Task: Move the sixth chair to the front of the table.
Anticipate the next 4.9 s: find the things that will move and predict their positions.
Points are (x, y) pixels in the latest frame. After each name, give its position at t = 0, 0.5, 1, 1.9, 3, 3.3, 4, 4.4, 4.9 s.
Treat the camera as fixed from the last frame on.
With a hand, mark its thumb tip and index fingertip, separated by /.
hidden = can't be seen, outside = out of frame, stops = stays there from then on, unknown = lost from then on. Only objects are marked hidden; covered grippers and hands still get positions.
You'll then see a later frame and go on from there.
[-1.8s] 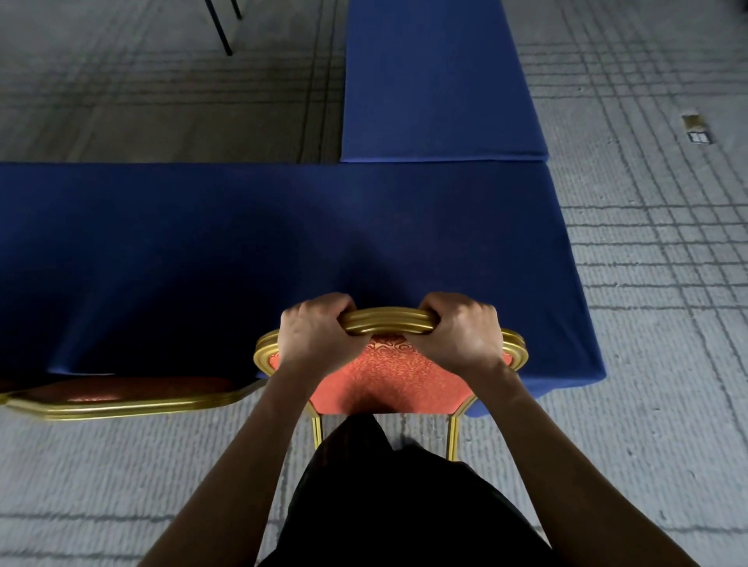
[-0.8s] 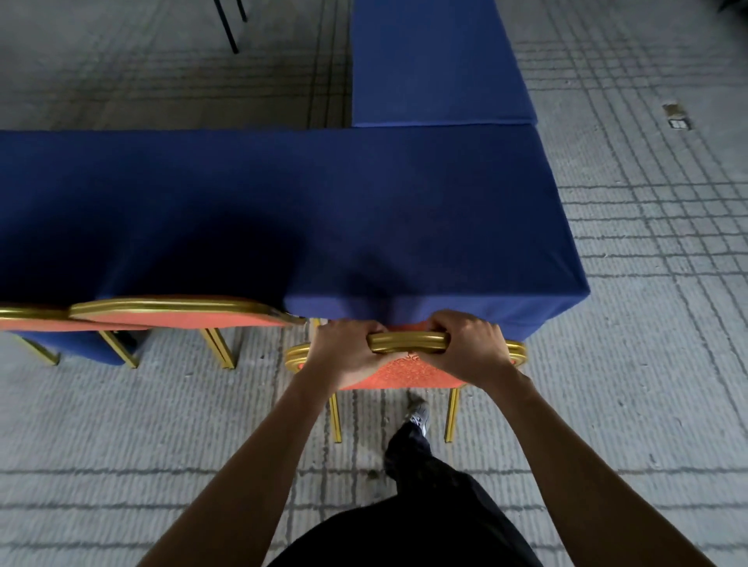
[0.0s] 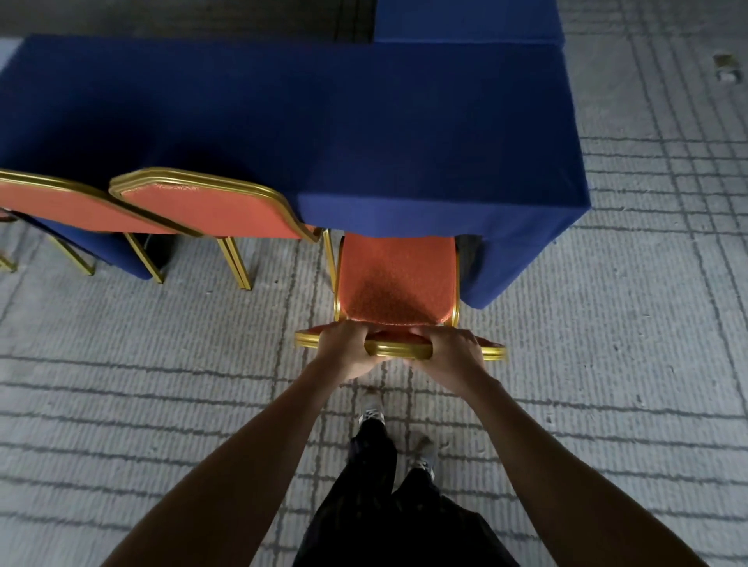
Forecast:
orange banquet chair with gold frame: (399, 310) (401, 329) (397, 325) (395, 287) (395, 214) (394, 211) (396, 214) stops
left hand: (393, 353)/(390, 329) (365, 356)/(366, 346) (352, 333)/(364, 349) (360, 296)/(367, 296) (364, 192)/(368, 196) (365, 187)/(368, 193) (366, 184)/(368, 189) (361, 181)/(367, 189) (284, 204)/(301, 208)
right hand: (403, 355)/(406, 330) (432, 364)/(427, 352) (444, 333)/(423, 353) (430, 297)/(419, 298) (420, 193)/(413, 199) (420, 188)/(411, 197) (420, 187)/(415, 193) (420, 183)/(410, 196) (346, 187)/(343, 200)

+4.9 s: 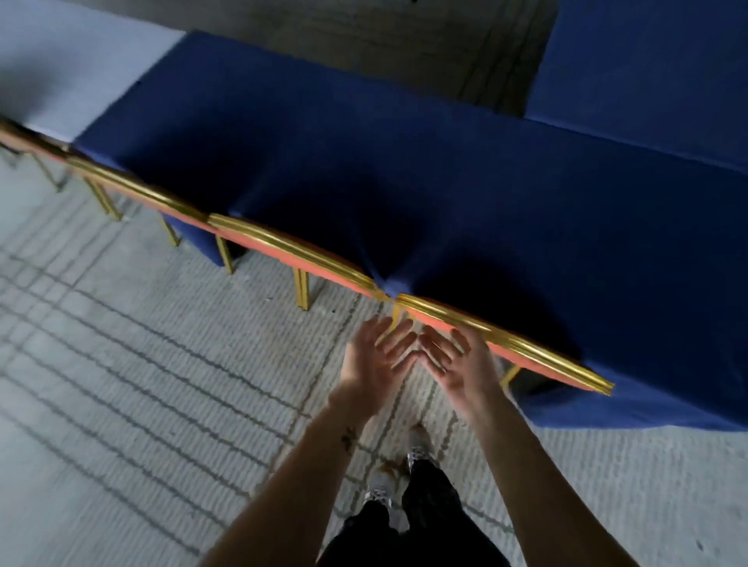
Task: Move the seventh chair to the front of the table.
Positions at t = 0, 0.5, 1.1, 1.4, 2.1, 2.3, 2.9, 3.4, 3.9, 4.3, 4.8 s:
left hand: (377, 321)/(394, 323) (102, 457)/(133, 430) outside outside outside outside outside unknown
right hand: (456, 327)/(445, 329) (211, 361)/(193, 371) outside outside outside outside outside outside unknown

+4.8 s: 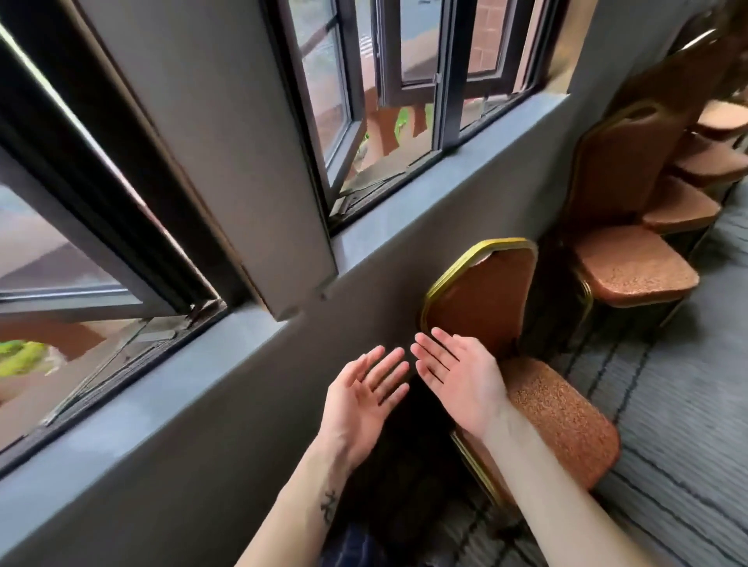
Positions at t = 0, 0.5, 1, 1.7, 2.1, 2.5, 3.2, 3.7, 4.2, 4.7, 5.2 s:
orange banquet chair with gold frame: (514, 357) (514, 357) (514, 357) (518, 362) (522, 385) (551, 422) (602, 448) (634, 476) (628, 495) (621, 512) (633, 517)
left hand: (366, 360)/(385, 352) (441, 247)/(454, 250) (447, 238)/(453, 243) (467, 234)/(471, 240) (545, 234)/(554, 236) (628, 290)/(669, 295) outside outside outside outside outside
right hand: (458, 341)/(433, 332) (491, 262)/(477, 259) (487, 246)/(477, 248) (488, 253)/(488, 256) (531, 274)/(540, 273) (630, 303)/(646, 312) outside outside outside outside outside

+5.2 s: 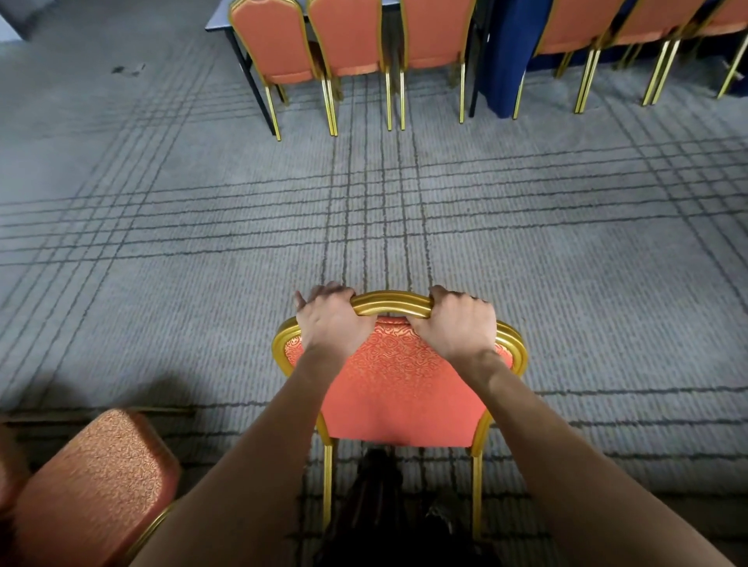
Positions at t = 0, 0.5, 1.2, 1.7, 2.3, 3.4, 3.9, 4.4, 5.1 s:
orange banquet chair with gold frame: (400, 383) (396, 301) (416, 209) (495, 142) (556, 64) outside outside outside outside
left hand: (371, 309)/(356, 308) (382, 242)/(363, 246) (420, 169)/(402, 172) (500, 103)/(481, 107) (553, 55)/(543, 37) outside outside outside outside
right hand: (405, 308)/(437, 301) (412, 238)/(435, 243) (446, 172)/(466, 175) (527, 109)/(549, 113) (591, 41)/(608, 47) outside outside outside outside

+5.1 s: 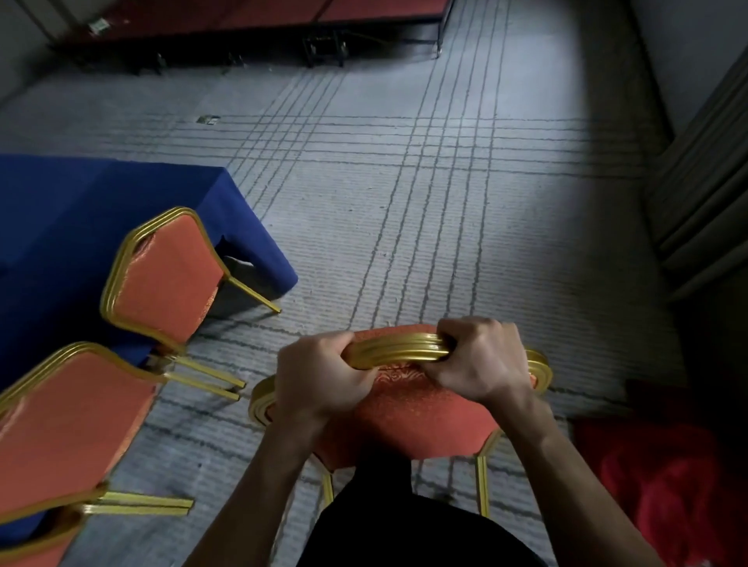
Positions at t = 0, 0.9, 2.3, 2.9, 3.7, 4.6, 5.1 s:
orange banquet chair with gold frame: (401, 404) (391, 110) (282, 4) outside outside (69, 28) (28, 45)
left hand: (375, 367)/(342, 366) (383, 99)/(368, 109) (275, 16)/(263, 7) outside (141, 10)/(135, 9) (62, 42)/(54, 32) (25, 61)/(15, 47)
right hand: (423, 354)/(461, 355) (406, 99)/(426, 95) (291, 4)/(300, 2) outside (152, 0)/outside (55, 31)/(58, 29) (13, 49)/(13, 47)

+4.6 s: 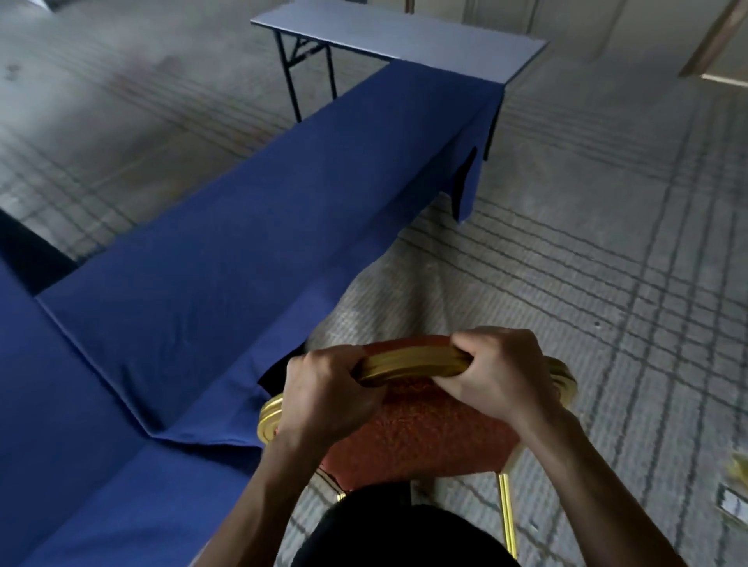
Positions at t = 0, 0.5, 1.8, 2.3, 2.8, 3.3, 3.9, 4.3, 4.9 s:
orange banquet chair with gold frame: (418, 427) (345, 293) (266, 247) (264, 242) (303, 268) (366, 331) (392, 352) (393, 348) (368, 341)
left hand: (376, 384)/(351, 386) (310, 287)/(281, 280) (244, 261)/(229, 265) (238, 252)/(223, 254) (275, 268)/(269, 282) (384, 353)/(368, 346) (411, 385)/(387, 375) (390, 388)/(397, 395) (361, 373)/(366, 368)
right hand: (433, 361)/(468, 366) (345, 257)/(378, 249) (271, 229)/(284, 218) (266, 224)/(277, 213) (301, 251)/(310, 243) (395, 340)/(380, 334) (430, 359)/(410, 345) (431, 342)/(431, 356) (396, 333)/(394, 337)

